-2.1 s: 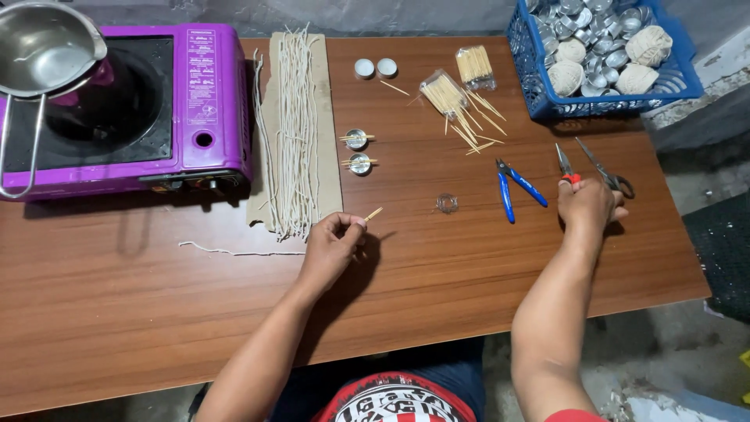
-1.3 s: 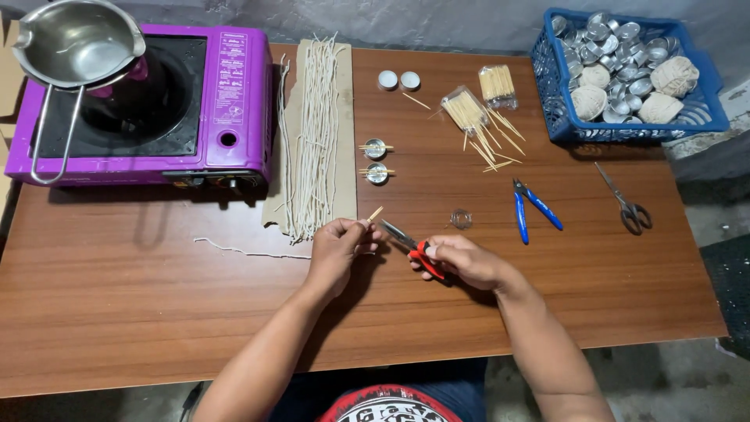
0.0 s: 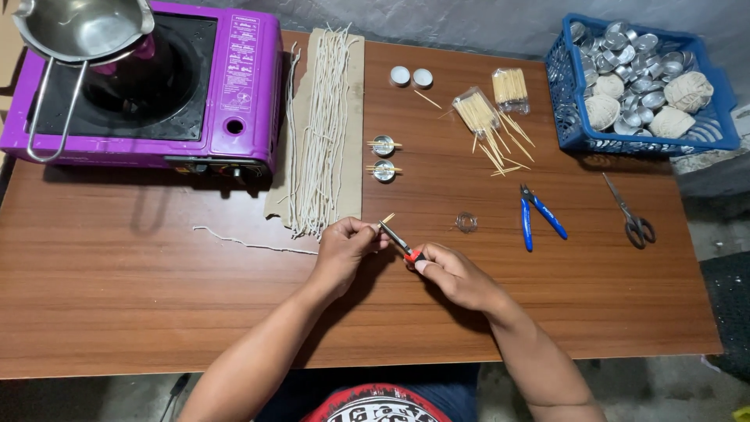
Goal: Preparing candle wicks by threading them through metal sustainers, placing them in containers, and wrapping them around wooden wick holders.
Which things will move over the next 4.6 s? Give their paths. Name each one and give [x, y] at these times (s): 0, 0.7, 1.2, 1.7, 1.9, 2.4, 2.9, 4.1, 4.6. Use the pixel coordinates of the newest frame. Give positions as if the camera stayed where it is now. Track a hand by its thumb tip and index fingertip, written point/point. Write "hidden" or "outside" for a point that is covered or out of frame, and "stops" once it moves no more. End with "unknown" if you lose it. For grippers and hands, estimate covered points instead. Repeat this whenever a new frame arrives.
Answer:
red-handled needle-nose pliers: [410, 253] [414, 256] [412, 254] [420, 270] [420, 283] [427, 290] [427, 290] [419, 297] [420, 297]
wooden toothpick wick holder: [383, 222] [386, 225] [383, 224] [391, 233] [394, 243] [403, 250] [402, 252] stops
left hand: [379, 230]/[376, 231] [382, 232]/[379, 234] [380, 230]/[378, 232] [389, 238]/[386, 241] [393, 247]/[391, 249] [399, 251]/[390, 259] [398, 257]/[395, 258] [394, 262]/[392, 261] [393, 261]/[391, 262]
right hand: [423, 267]/[430, 276] [423, 271]/[425, 279] [421, 268]/[429, 279] [430, 282]/[433, 292] [429, 298]/[428, 309] [435, 299]/[437, 315] [433, 305]/[435, 317] [426, 314]/[427, 325] [429, 316]/[431, 324]

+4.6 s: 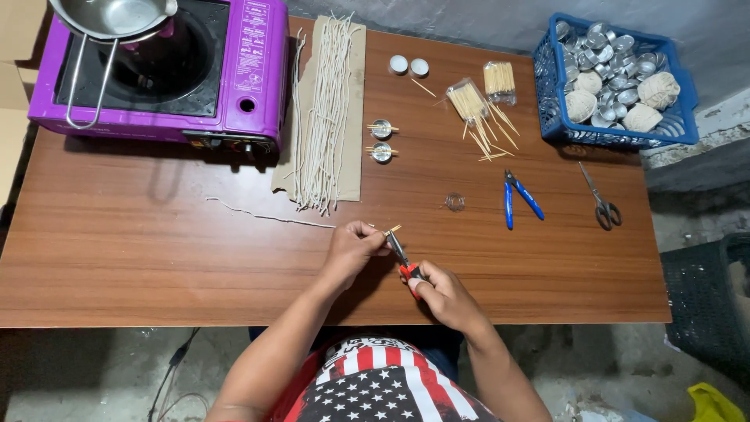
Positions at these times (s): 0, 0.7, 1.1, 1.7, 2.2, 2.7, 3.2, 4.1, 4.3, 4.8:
red-handled needle-nose pliers: [408, 267] [409, 266] [411, 266] [414, 267] [419, 272] [421, 275] [420, 278] [420, 275] [418, 273] [414, 268]
wooden toothpick wick holder: [390, 231] [390, 230] [391, 230] [391, 231] [396, 239] [398, 253] [397, 255] [402, 239] [401, 235] [399, 233]
left hand: [385, 237]/[382, 238] [385, 236]/[383, 236] [388, 236]/[385, 236] [389, 237]/[385, 238] [386, 243]/[384, 242] [386, 256]/[393, 255] [385, 258]/[392, 259] [396, 246]/[396, 243] [394, 242]/[394, 240] [393, 238]/[391, 237]
right hand: [415, 283]/[417, 290] [413, 277]/[415, 288] [417, 282]/[420, 291] [416, 284]/[419, 291] [418, 297]/[429, 287] [416, 306]/[430, 294] [415, 302]/[429, 295] stops

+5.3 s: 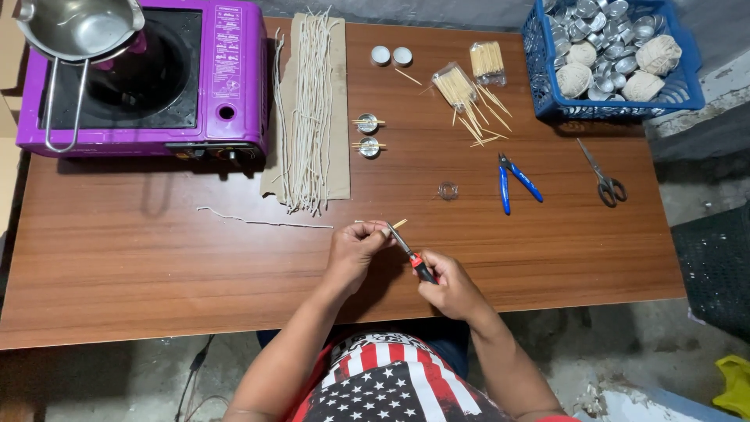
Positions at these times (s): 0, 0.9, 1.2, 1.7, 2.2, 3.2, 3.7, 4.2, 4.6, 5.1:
red-handled needle-nose pliers: [415, 259] [456, 225] [549, 180] [562, 179] stops
wooden toothpick wick holder: [395, 226] [384, 219] [386, 218] [388, 218] [389, 217] [386, 212] [393, 207] [393, 208] stops
left hand: [389, 232]/[388, 234] [380, 225]/[379, 227] [380, 224]/[379, 222] [383, 223]/[380, 222] [381, 224]/[381, 223] [372, 213]/[377, 218] [332, 214]/[333, 211] [359, 226]/[359, 220] [354, 219]/[352, 219] [351, 211]/[349, 202]
right hand: [423, 288]/[422, 282] [459, 246]/[468, 243] [537, 194]/[551, 195] [553, 188]/[566, 188] [521, 176]/[523, 177] [397, 216]/[392, 209] [400, 213]/[397, 203] [398, 214]/[395, 205] stops

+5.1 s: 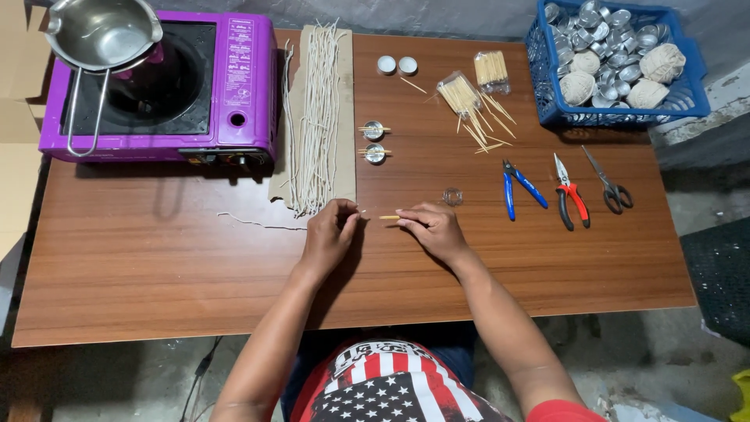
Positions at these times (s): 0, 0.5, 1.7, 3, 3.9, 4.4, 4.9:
wooden toothpick wick holder: [393, 217] [386, 218] [387, 225] [391, 230] [392, 237] stops
short white wick piece: [362, 212] [369, 216] [379, 223] [385, 228] [385, 236] stops
left hand: [355, 216]/[353, 208] [371, 219]/[362, 209] [376, 228]/[354, 216] [381, 233]/[370, 218] [382, 238]/[366, 224] [388, 242]/[369, 227] [388, 241]/[374, 227]
right hand: [400, 221]/[396, 214] [397, 225]/[393, 214] [394, 235]/[393, 223] [397, 241]/[396, 230] [398, 247]/[397, 238] stops

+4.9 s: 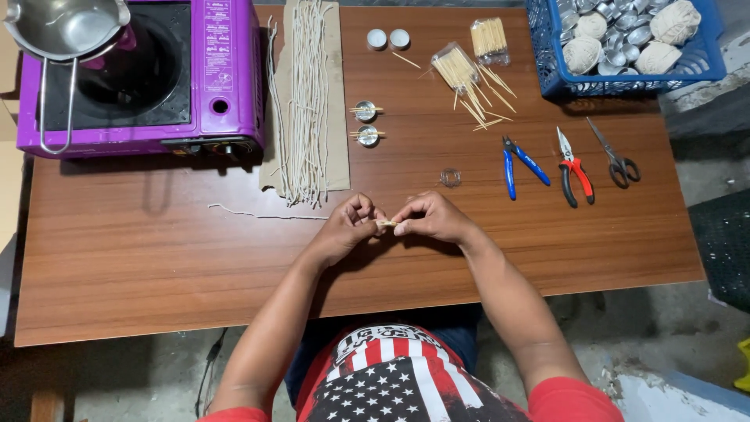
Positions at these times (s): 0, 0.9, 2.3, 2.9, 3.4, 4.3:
left hand: [383, 227]/[368, 213] [384, 226]/[385, 228] [371, 222]/[381, 214] [376, 222]/[376, 218] stops
right hand: [396, 236]/[394, 227] [396, 237]/[395, 227] [393, 227]/[392, 219] [388, 223]/[390, 216] [393, 215]/[393, 215] [389, 220]/[390, 220]

